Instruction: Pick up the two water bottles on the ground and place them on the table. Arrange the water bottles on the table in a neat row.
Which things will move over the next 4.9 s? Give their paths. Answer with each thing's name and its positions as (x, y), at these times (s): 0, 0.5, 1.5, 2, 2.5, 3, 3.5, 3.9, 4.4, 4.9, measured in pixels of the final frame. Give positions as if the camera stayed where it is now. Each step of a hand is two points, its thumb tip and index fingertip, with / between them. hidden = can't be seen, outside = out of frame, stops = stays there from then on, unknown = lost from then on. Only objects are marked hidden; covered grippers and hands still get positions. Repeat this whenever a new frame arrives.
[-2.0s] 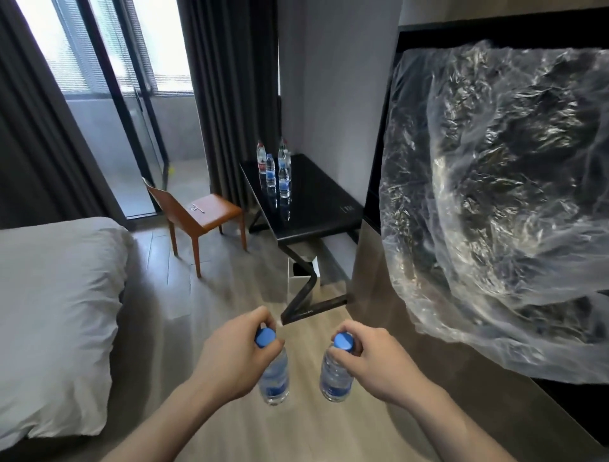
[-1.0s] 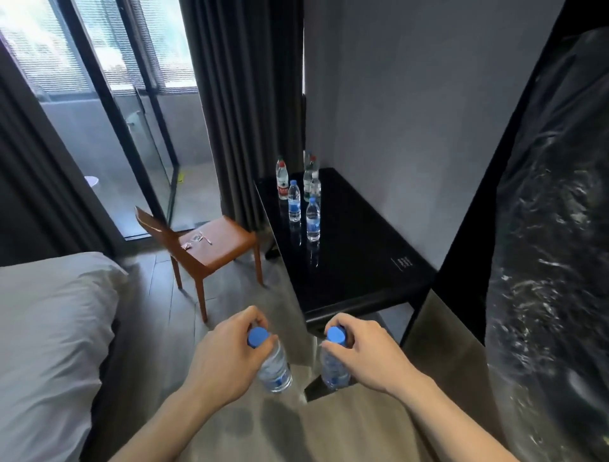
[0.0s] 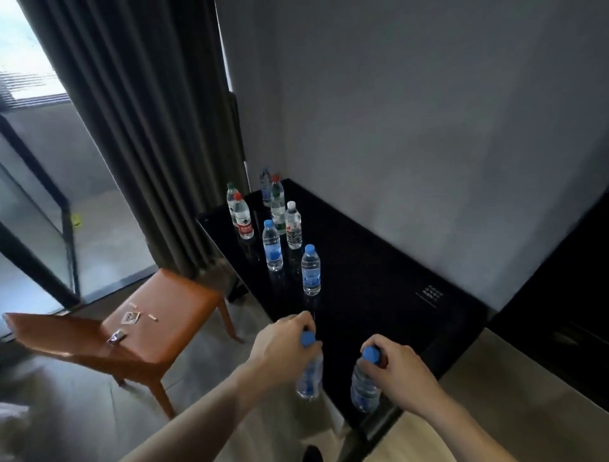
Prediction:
blue-capped water bottle: (308, 369) (327, 309) (323, 300) (323, 300) hidden hidden hidden hidden hidden hidden
blue-capped water bottle: (366, 381) (357, 297) (309, 247) (309, 247) hidden hidden hidden hidden hidden hidden
blue-capped water bottle: (266, 188) (266, 188) (266, 188) (266, 188) (266, 188) (266, 188) (269, 183) (272, 184) (279, 174) (287, 170)
red-capped water bottle: (277, 189) (277, 189) (277, 189) (277, 189) (277, 189) (277, 189) (272, 190) (272, 188) (283, 182) (295, 171)
left hand: (320, 341)/(312, 334) (335, 283)/(332, 277) (284, 231)/(286, 226) (223, 169)/(221, 167) (228, 153)/(227, 151) (257, 162)/(262, 157) (267, 164)/(262, 161) (273, 164)/(267, 163) (275, 156)/(277, 154) (283, 152)/(286, 151)
right hand: (356, 360)/(364, 361) (355, 300)/(357, 299) (321, 246)/(330, 239) (269, 196)/(274, 187) (269, 175)/(272, 168) (267, 167)/(275, 163) (268, 173)/(273, 174) (270, 174)/(273, 172) (279, 162)/(287, 165) (293, 153)/(299, 156)

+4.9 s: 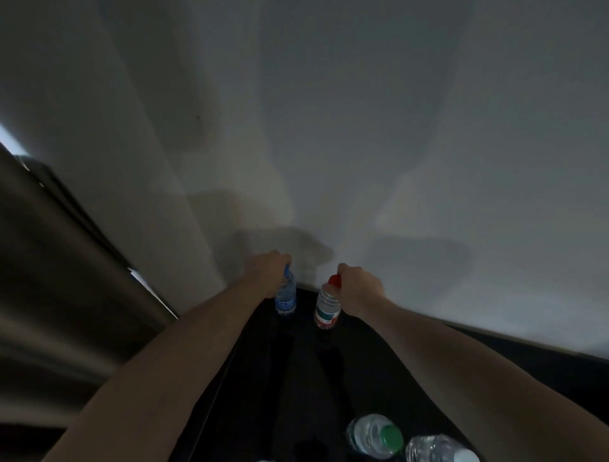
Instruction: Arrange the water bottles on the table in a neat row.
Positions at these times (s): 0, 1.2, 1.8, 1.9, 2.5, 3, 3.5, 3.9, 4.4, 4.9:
red-capped water bottle: (328, 303) (316, 295) (320, 294) (316, 295) stops
left hand: (281, 274)/(282, 267) (285, 272)/(293, 262) (287, 272)/(293, 260) (287, 275)/(293, 262) (283, 276)/(293, 259) (282, 306)/(289, 286) outside/(286, 435) outside outside outside/(264, 456)
right hand: (328, 282)/(342, 281) (330, 282)/(318, 267) (329, 283)/(315, 274) (323, 283)/(314, 276) (317, 285)/(304, 270) (333, 323)/(318, 301) outside/(394, 439) outside outside outside

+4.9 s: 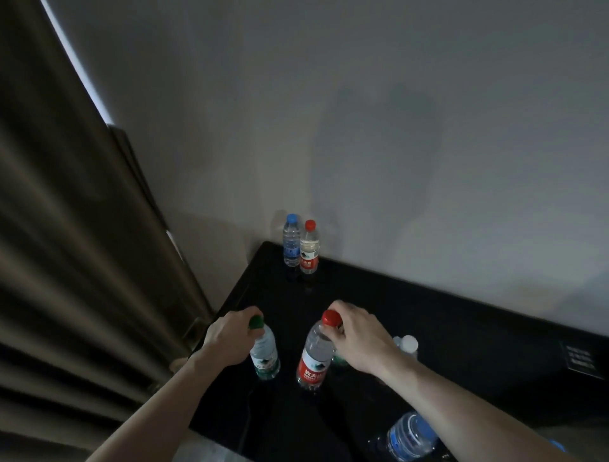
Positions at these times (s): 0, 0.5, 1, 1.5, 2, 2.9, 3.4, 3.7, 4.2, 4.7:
green-capped water bottle: (264, 349) (304, 272) (333, 261) (330, 255) (330, 253) (329, 252) (330, 246) stops
red-capped water bottle: (318, 351) (356, 266) (384, 271) (377, 269) (359, 254) (348, 253) stops
green-capped water bottle: (340, 356) (340, 356) (340, 356) (340, 356) (340, 356) (340, 356) (340, 356) (340, 356) (345, 346) (347, 345)
white-capped water bottle: (405, 348) (405, 348) (405, 348) (405, 348) (405, 348) (405, 348) (405, 348) (405, 348) (396, 361) (404, 363)
left hand: (263, 325)/(263, 319) (304, 250)/(306, 246) (333, 237)/(340, 233) (331, 235)/(336, 232) (329, 231)/(335, 227) (321, 234)/(335, 219) (326, 263)/(335, 251) (334, 321)/(337, 302) (364, 331)/(362, 314) (374, 329)/(369, 324)
right hand: (320, 321)/(329, 322) (370, 231)/(378, 233) (386, 246)/(396, 248) (380, 246)/(389, 248) (362, 233)/(371, 235) (348, 232)/(356, 238) (374, 256)/(373, 248) (411, 320)/(409, 305) (406, 349)/(402, 334) (435, 352)/(428, 345)

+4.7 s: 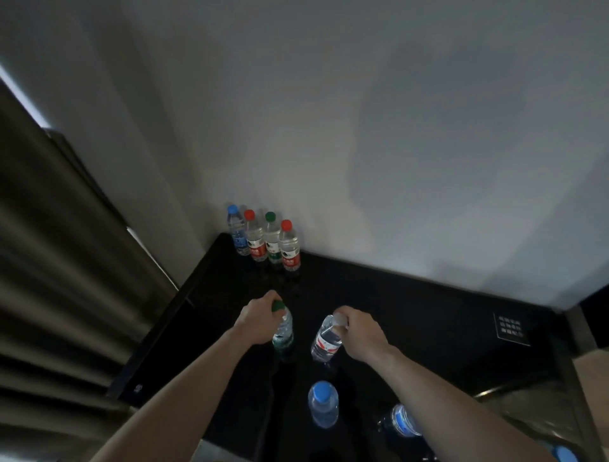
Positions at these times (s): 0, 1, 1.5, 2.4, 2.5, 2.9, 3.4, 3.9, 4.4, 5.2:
green-capped water bottle: (282, 326) (309, 269) (309, 256) (309, 254) (309, 253) (309, 252) (310, 252) (310, 252) (309, 247) (309, 247)
white-capped water bottle: (328, 339) (336, 338) (338, 336) (338, 264) (333, 264) (328, 258) (328, 258) (329, 255) (328, 246) (328, 246)
blue-capped water bottle: (405, 420) (405, 420) (405, 420) (405, 420) (405, 420) (405, 420) (405, 420) (405, 420) (405, 420) (420, 418)
left hand: (283, 309)/(281, 304) (307, 253)/(305, 248) (300, 232)/(305, 233) (309, 234)/(308, 226) (309, 233)/(308, 224) (309, 231)/(310, 223) (310, 230)/(312, 225) (309, 231)/(312, 222) (293, 285)/(299, 274) (341, 399)/(343, 387)
right hand: (339, 327)/(334, 321) (341, 324)/(344, 322) (345, 315)/(346, 312) (338, 246)/(336, 237) (332, 242)/(333, 235) (326, 237)/(326, 231) (328, 235)/(326, 228) (330, 232)/(328, 221) (344, 277)/(344, 261) (431, 422)/(425, 401)

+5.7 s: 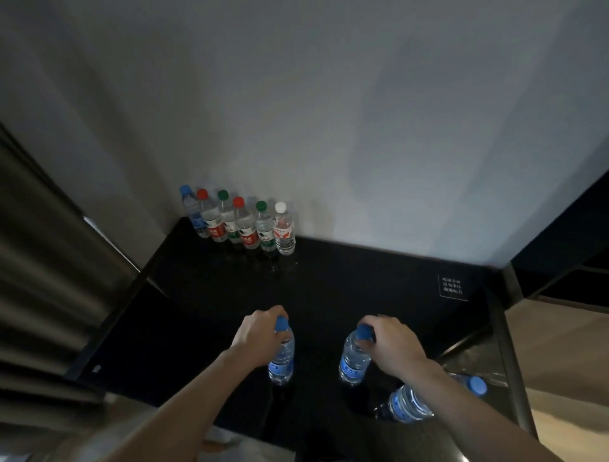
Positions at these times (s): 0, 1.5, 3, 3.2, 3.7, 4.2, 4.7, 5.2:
blue-capped water bottle: (282, 352) (300, 251) (300, 232) stops
blue-capped water bottle: (356, 355) (353, 276) (321, 236) (320, 238) (318, 238) (318, 238) stops
left hand: (290, 330)/(287, 321) (300, 232)/(307, 229) (297, 214)/(301, 205) (295, 216)/(301, 208) (290, 222)/(301, 210) (289, 228)/(300, 212) (274, 283)/(279, 260) (386, 345)/(388, 312)
right hand: (356, 341)/(356, 325) (363, 259)/(362, 251) (331, 220)/(327, 212) (327, 221)/(325, 213) (323, 220)/(321, 213) (322, 219)/(322, 210) (361, 280)/(351, 264) (486, 350)/(477, 326)

